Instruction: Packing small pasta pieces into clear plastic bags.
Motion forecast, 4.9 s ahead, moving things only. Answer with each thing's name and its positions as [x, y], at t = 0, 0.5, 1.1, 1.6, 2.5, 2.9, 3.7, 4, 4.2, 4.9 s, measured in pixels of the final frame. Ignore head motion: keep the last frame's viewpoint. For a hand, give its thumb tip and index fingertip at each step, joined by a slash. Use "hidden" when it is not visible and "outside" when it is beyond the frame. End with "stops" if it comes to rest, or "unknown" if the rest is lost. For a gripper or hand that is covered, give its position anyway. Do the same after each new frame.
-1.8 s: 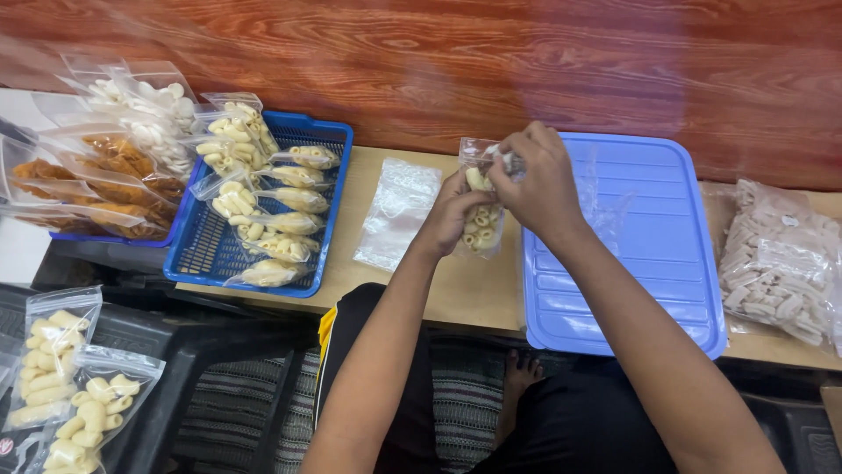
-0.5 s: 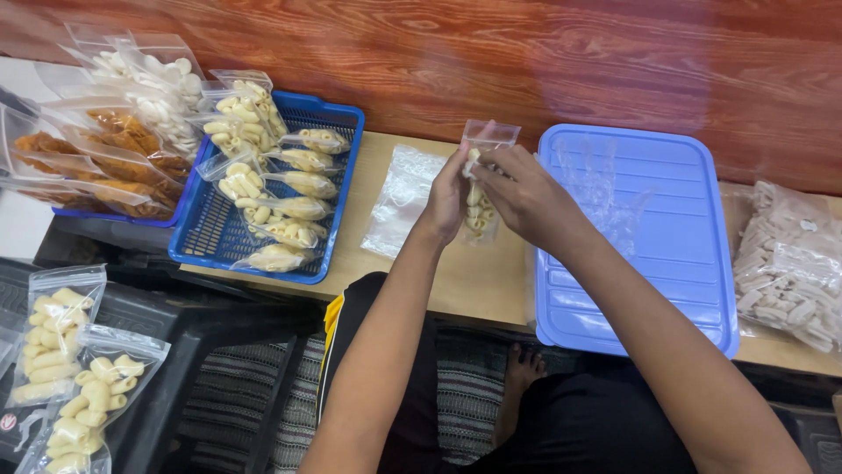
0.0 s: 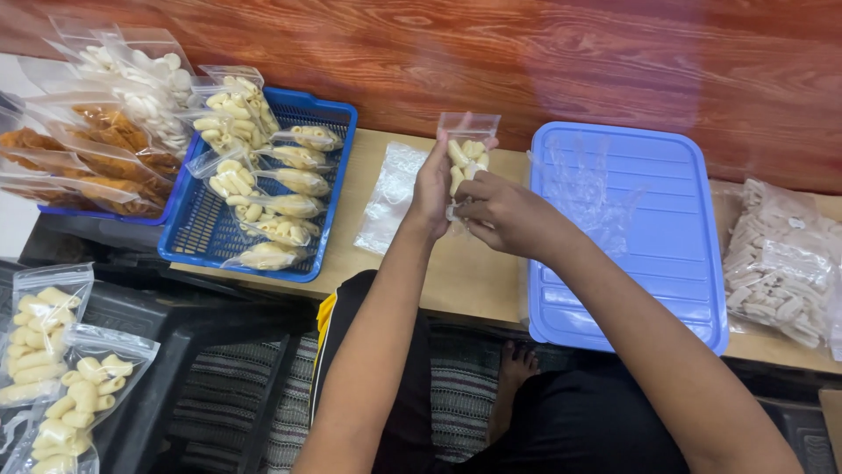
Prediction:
clear zip bag of tube pasta: [467, 171] [457, 170] [461, 172] [475, 196] [472, 183] [465, 180] [467, 186] [465, 179] [465, 187] [470, 190]
small crumpled white tissue: [455, 211] [449, 217] [448, 221] [479, 147] [504, 138] [482, 135] [475, 144] [446, 184] [473, 145] [453, 218]
left hand: [445, 123]/[483, 123] [430, 130]/[465, 121] [437, 128]/[482, 135] [488, 135]/[506, 149] [461, 137]/[490, 153] [441, 131]/[484, 145] [455, 131]/[483, 153] [446, 124]/[463, 141] [449, 136]/[485, 151] [454, 146]/[481, 171]
right hand: [464, 221]/[461, 218] [456, 226]/[453, 225] [459, 227]/[452, 229] [481, 169]/[473, 164] [512, 158]/[499, 152] [489, 161]/[476, 150] [482, 165]/[473, 156] [458, 195]/[449, 192] [483, 169]/[472, 164] [467, 227]/[449, 227]

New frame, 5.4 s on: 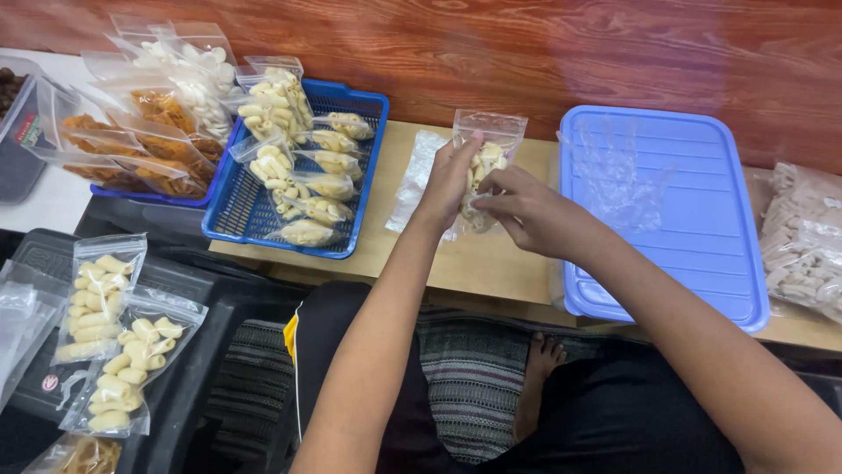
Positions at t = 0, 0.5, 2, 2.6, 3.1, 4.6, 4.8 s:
clear zip bag of tube pasta: [483, 170] [485, 170] [468, 166] [471, 165] [493, 196] [500, 196] [509, 190]
small crumpled white tissue: [479, 199] [473, 201] [486, 203] [497, 210] [503, 164] [541, 153] [551, 145]
left hand: [485, 131]/[496, 144] [482, 136]/[493, 152] [453, 123]/[464, 141] [451, 131]/[465, 148] [484, 152]/[511, 178] [524, 174]/[483, 142] [543, 197]/[468, 133]
right hand: [491, 211]/[476, 209] [480, 214]/[475, 203] [485, 209]/[479, 199] [486, 214]/[486, 209] [494, 170]/[499, 161] [534, 159]/[545, 148] [542, 152]/[553, 141]

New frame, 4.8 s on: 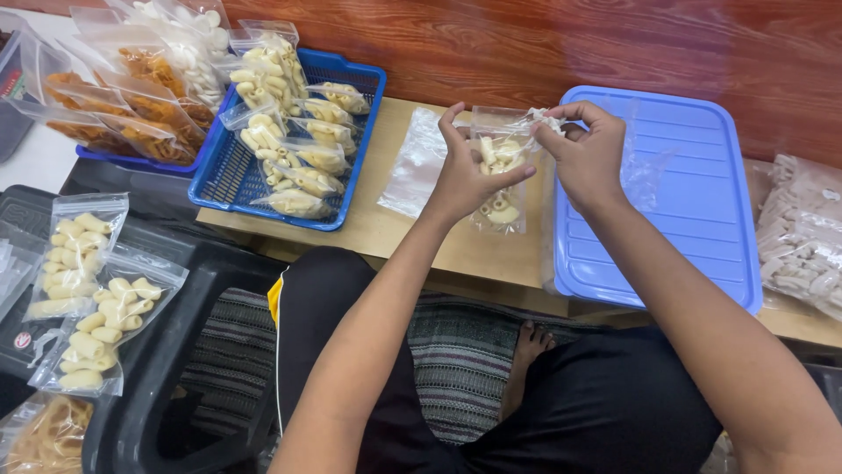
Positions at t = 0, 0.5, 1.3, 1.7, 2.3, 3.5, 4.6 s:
clear zip bag of tube pasta: [500, 169] [487, 160] [482, 166] [481, 167] [480, 166] [466, 176] [449, 161]
small crumpled white tissue: [545, 122] [515, 119] [482, 119] [479, 121] [512, 119] [477, 122] [439, 179]
left hand: [533, 172]/[461, 106] [525, 167]/[481, 119] [506, 161]/[505, 136] [503, 145]/[501, 130] [508, 163]/[508, 139] [448, 124]/[489, 142] [403, 104]/[468, 112]
right hand: [536, 129]/[547, 118] [508, 122]/[517, 116] [477, 125]/[483, 109] [478, 125]/[476, 119] [509, 122]/[505, 117] [483, 135]/[473, 122] [450, 195]/[451, 193]

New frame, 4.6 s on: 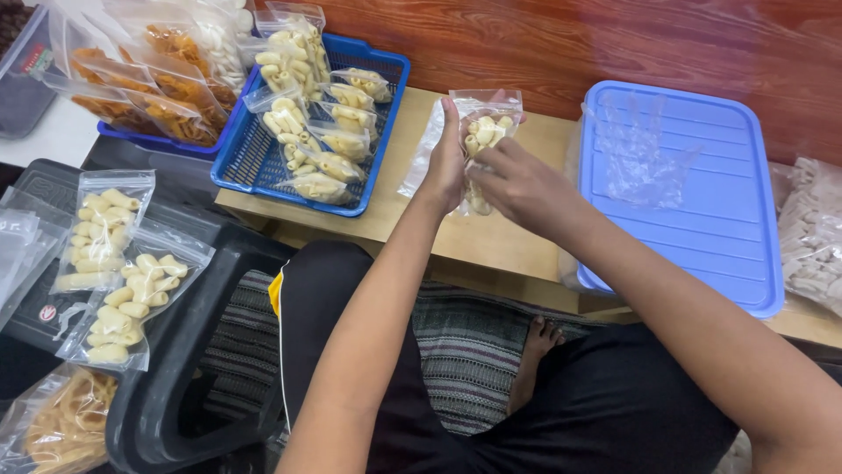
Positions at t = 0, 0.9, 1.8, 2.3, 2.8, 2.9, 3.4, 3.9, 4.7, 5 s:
clear zip bag of tube pasta: [484, 149] [488, 152] [490, 149] [501, 162] [510, 159] [511, 168] [523, 164] [527, 159] [502, 138] [499, 143]
small crumpled white tissue: [471, 167] [491, 161] [490, 159] [524, 118] [540, 113] [510, 115] [538, 115] [564, 110] [537, 165] [534, 170]
left hand: [445, 89]/[504, 101] [518, 112]/[517, 108] [465, 88]/[511, 112] [489, 107]/[534, 145] [496, 96]/[560, 135] [505, 107]/[551, 151] [533, 94]/[562, 130] [505, 99]/[554, 144] [459, 83]/[516, 104] [456, 86]/[510, 101]
right hand: [482, 184]/[482, 182] [499, 169]/[490, 165] [500, 175]/[486, 168] [531, 135]/[523, 128] [540, 126]/[538, 120] [515, 134]/[511, 129] [543, 129]/[540, 125] [568, 120]/[563, 118] [518, 162]/[516, 165] [520, 171]/[519, 171]

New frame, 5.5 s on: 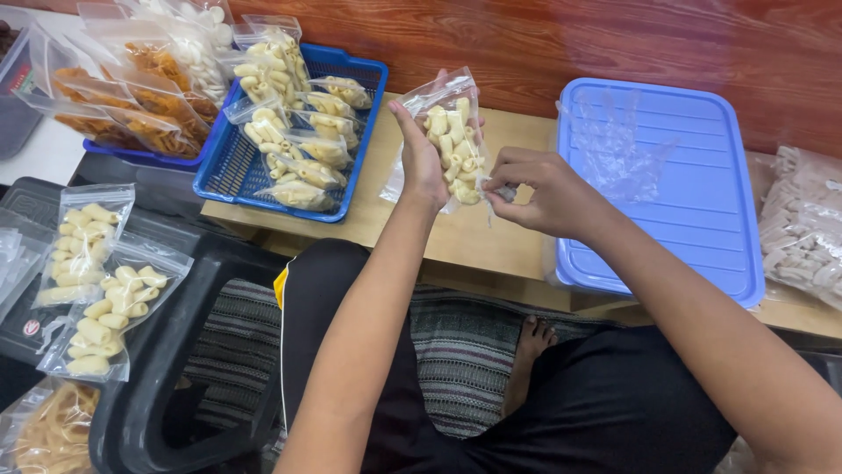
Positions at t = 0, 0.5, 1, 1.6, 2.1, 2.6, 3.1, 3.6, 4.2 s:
clear zip bag of tube pasta: [451, 140] [452, 147] [462, 153] [474, 159] [484, 174] [482, 175] [478, 176] [466, 159] [466, 157]
small crumpled white tissue: [497, 191] [461, 174] [456, 186] [460, 180] [506, 133] [499, 131] [490, 127] [460, 177] [455, 186]
left hand: [390, 100]/[451, 103] [401, 85]/[455, 83] [420, 91]/[483, 94] [438, 89]/[503, 128] [486, 114]/[526, 154] [483, 116]/[528, 158] [480, 107]/[526, 129] [431, 100]/[482, 91] [427, 96]/[481, 95]
right hand: [489, 196]/[490, 199] [471, 185]/[465, 181] [465, 196]/[468, 194] [468, 188]/[460, 185] [499, 131]/[496, 127] [502, 135]/[499, 130] [498, 137]/[492, 129] [469, 188]/[458, 187] [464, 196]/[456, 189]

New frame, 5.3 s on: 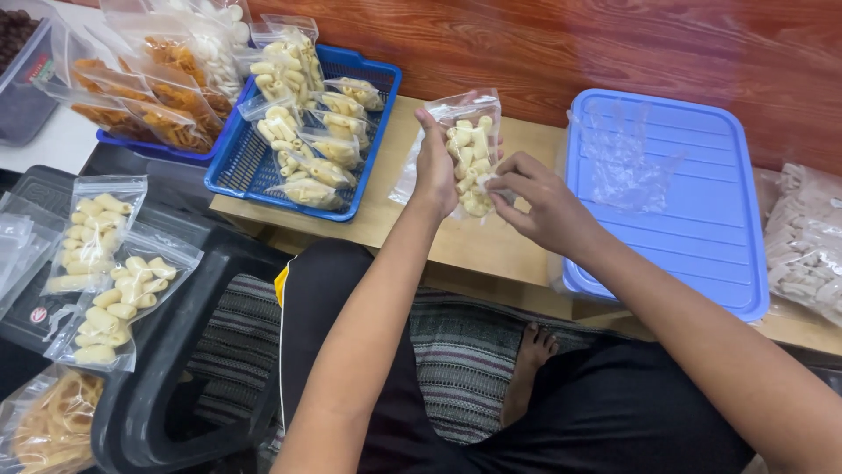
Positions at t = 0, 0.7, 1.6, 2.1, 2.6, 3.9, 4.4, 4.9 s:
clear zip bag of tube pasta: [470, 154] [496, 174] [506, 180] [518, 178] [529, 177] [500, 155] [491, 152] [478, 143]
small crumpled white tissue: [492, 186] [520, 139] [519, 133] [530, 136] [560, 143] [490, 167] [497, 160] [481, 179]
left hand: [412, 109]/[467, 126] [479, 116]/[528, 166] [492, 139]/[531, 152] [511, 129]/[556, 157] [536, 121]/[569, 151] [468, 98]/[524, 102] [444, 95]/[508, 117] [430, 91]/[497, 99]
right hand: [492, 196]/[487, 190] [524, 147]/[520, 143] [517, 146]/[515, 141] [536, 146]/[532, 144] [555, 146]/[554, 142] [502, 186]/[493, 178] [497, 180]/[489, 163] [488, 198]/[469, 190]

